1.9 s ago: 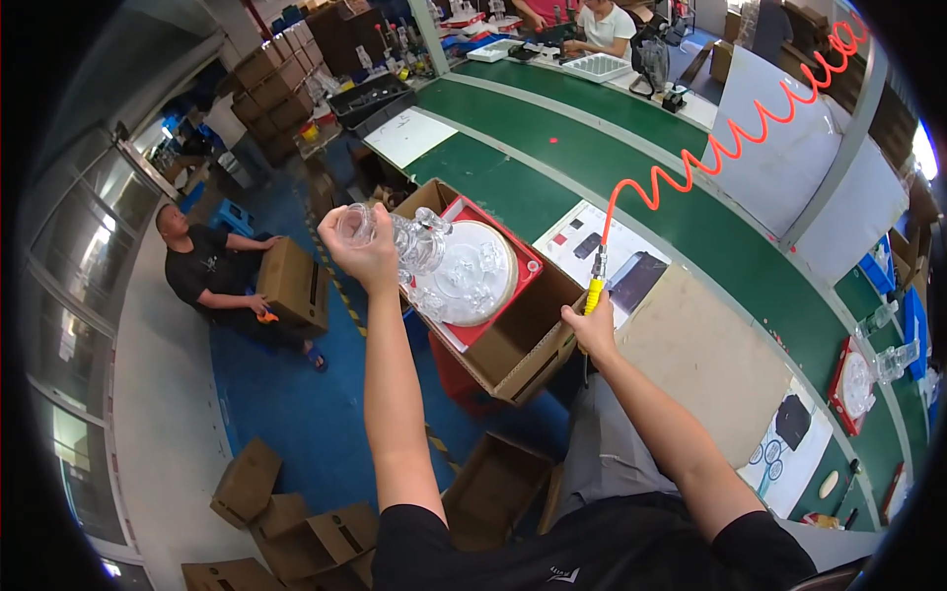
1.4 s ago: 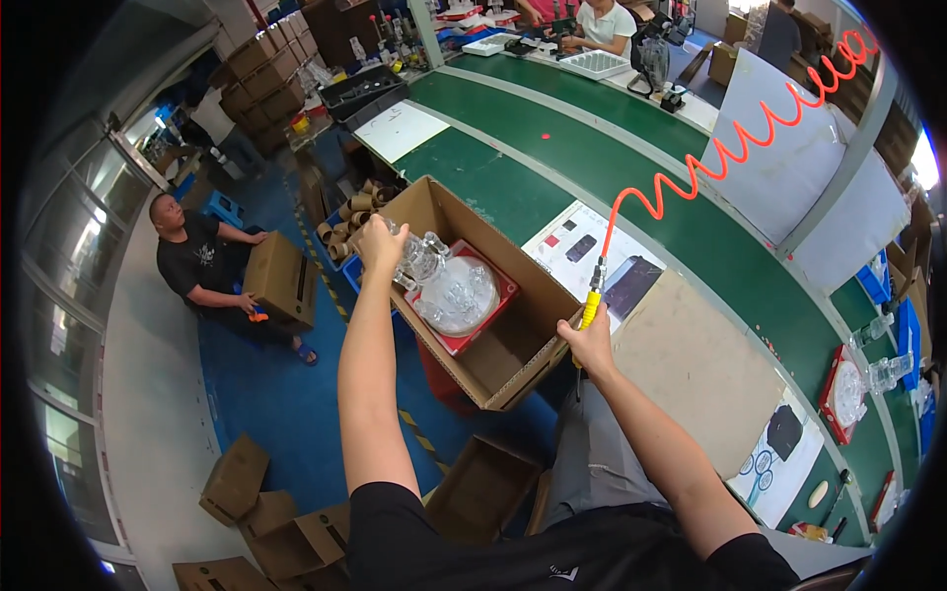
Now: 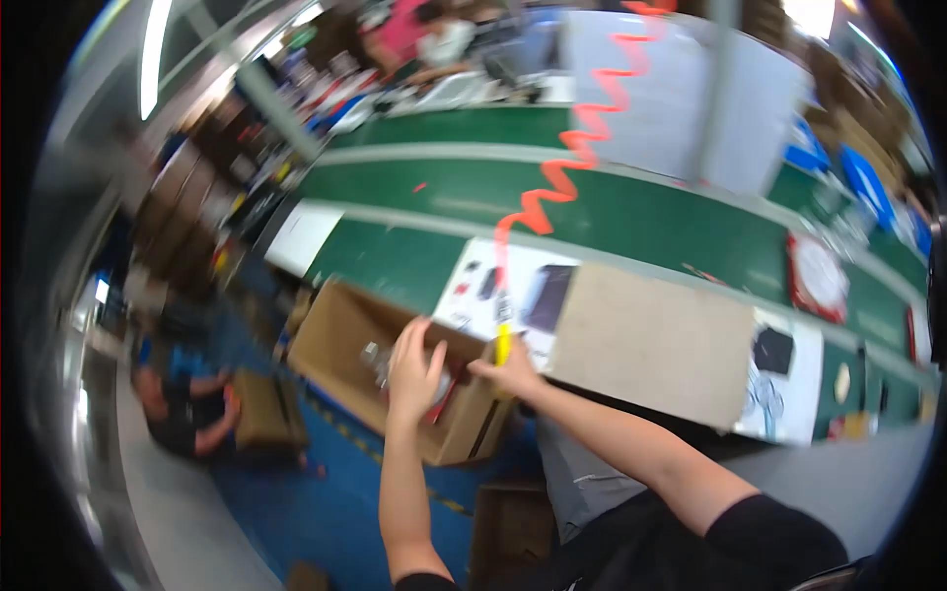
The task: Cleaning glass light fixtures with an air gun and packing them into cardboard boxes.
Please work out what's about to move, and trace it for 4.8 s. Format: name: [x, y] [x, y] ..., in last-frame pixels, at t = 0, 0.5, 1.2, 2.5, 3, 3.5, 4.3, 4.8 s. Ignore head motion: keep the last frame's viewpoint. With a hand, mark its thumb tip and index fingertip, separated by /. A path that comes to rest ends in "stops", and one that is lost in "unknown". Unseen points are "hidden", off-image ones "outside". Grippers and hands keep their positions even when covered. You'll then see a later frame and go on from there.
glass light fixture on red base: [823, 269] [823, 269] [823, 269] [818, 266] [772, 340] [680, 384] [705, 374] [651, 365]
yellow air gun with coiled orange hose: [503, 347] [624, 413] [650, 420] [569, 438] [599, 346] [603, 298] [628, 304] [609, 305]
left hand: [436, 345]/[423, 321] [488, 426]/[471, 397] [637, 471]/[633, 440] [566, 468]/[553, 449] [594, 398]/[586, 366] [634, 329]/[608, 302] [648, 329]/[620, 311] [617, 343]/[597, 324]
right hand: [475, 361]/[503, 334] [616, 400]/[605, 404] [654, 402]/[631, 399] [838, 240]/[860, 230] [803, 269]/[831, 254] [685, 335]/[707, 304] [678, 336]/[721, 291] [650, 413]/[684, 379]

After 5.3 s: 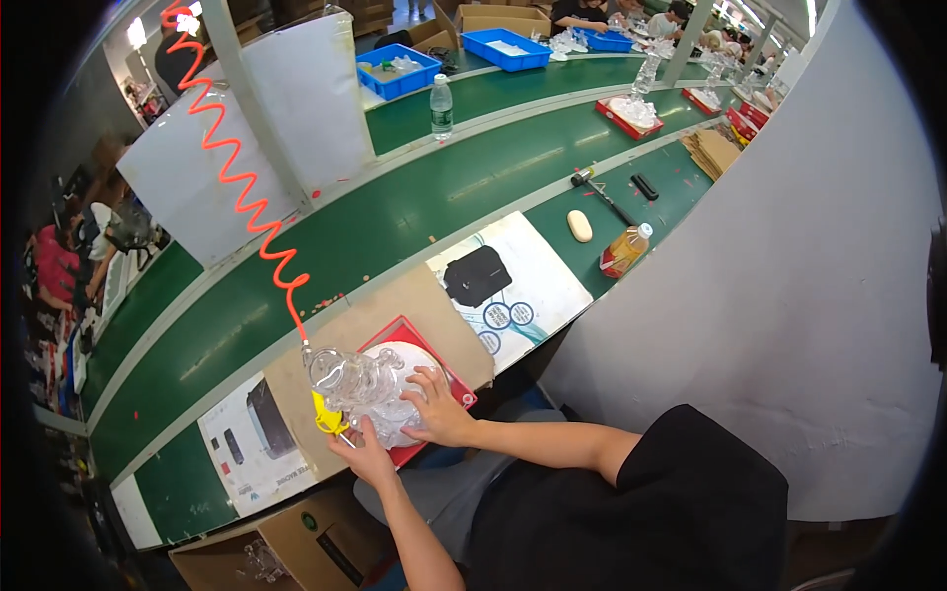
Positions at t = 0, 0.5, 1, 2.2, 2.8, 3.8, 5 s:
glass light fixture on red base: [383, 389] [387, 388] [386, 389] [378, 372] [372, 338] [378, 339] [393, 314]
yellow air gun with coiled orange hose: [326, 412] [323, 408] [340, 405] [331, 385] [305, 389] [432, 234] [435, 273]
left hand: [364, 418]/[333, 423] [379, 416]/[331, 424] [374, 422]/[339, 419] [365, 398]/[331, 395] [328, 428]/[314, 415] [347, 273]/[303, 250] [379, 300]/[335, 271]
right hand: [407, 428]/[405, 395] [407, 429]/[407, 403] [406, 429]/[404, 397] [402, 360]/[403, 354] [435, 418]/[425, 397] [407, 134]/[376, 89] [418, 219]/[411, 182]

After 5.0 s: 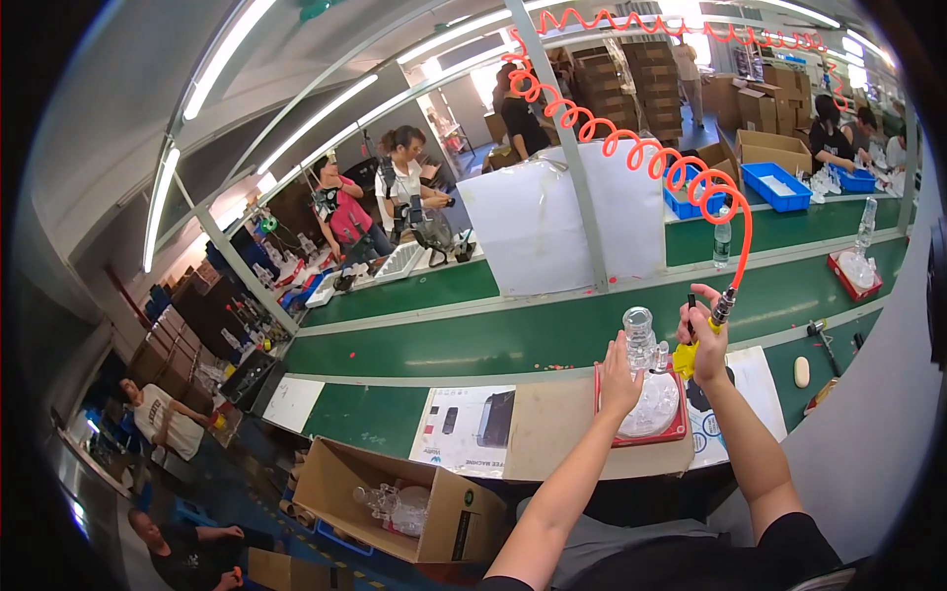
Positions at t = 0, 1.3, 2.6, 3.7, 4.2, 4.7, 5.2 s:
yellow air gun with coiled orange hose: [691, 350] [678, 400] [677, 387] [676, 426] [706, 411] [706, 370] [687, 344]
left hand: [640, 368]/[620, 333] [609, 466]/[601, 437] [613, 461]/[605, 434] [614, 462]/[609, 435] stops
right hand: [693, 311]/[695, 287] [678, 366]/[686, 357] [670, 365]/[676, 358] [679, 398]/[682, 397] [713, 381]/[715, 381] [717, 335]/[717, 337] [708, 310]/[706, 316]

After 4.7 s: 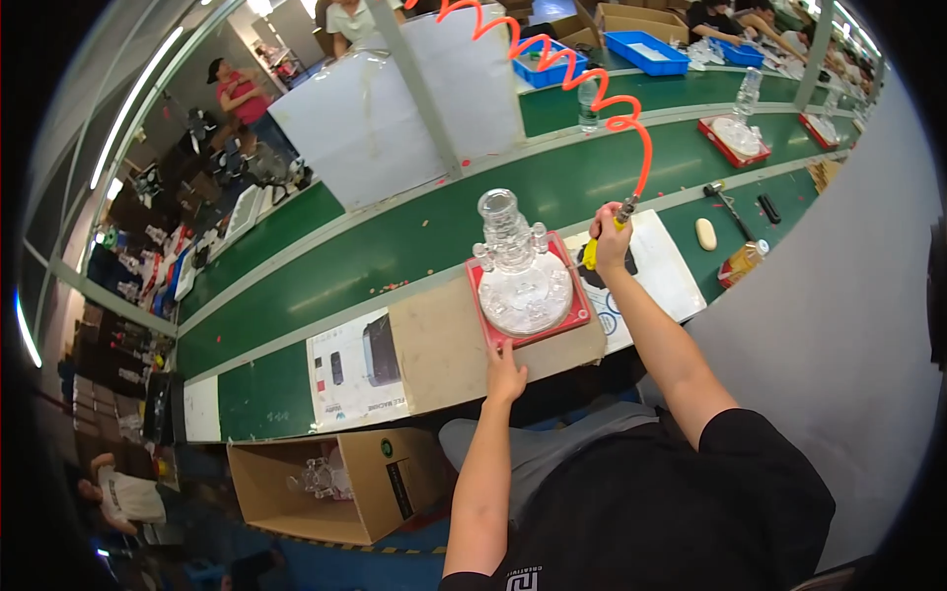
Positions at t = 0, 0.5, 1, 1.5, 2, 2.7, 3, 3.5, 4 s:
glass light fixture on red base: [521, 279] [521, 281] [520, 279] [521, 282] [514, 312] [515, 311] [495, 341] stops
yellow air gun with coiled orange hose: [598, 247] [567, 220] [622, 249] [660, 384] [619, 334] [647, 343] [663, 373] [605, 379] hidden
left hand: [522, 365]/[507, 338] [522, 371]/[508, 341] [517, 371]/[501, 342] [523, 362]/[515, 341] [517, 392]/[505, 371] [514, 389]/[505, 372] [457, 387]/[453, 378] [400, 465]/[401, 453] [460, 471]/[457, 462]
right hand: [604, 206]/[604, 209] [586, 179]/[585, 186] [622, 208]/[619, 208] [632, 364]/[637, 370] [611, 297]/[613, 310] [646, 306]/[642, 315] [636, 356]/[640, 365] [618, 372]/[628, 368] [569, 400]/[562, 384]

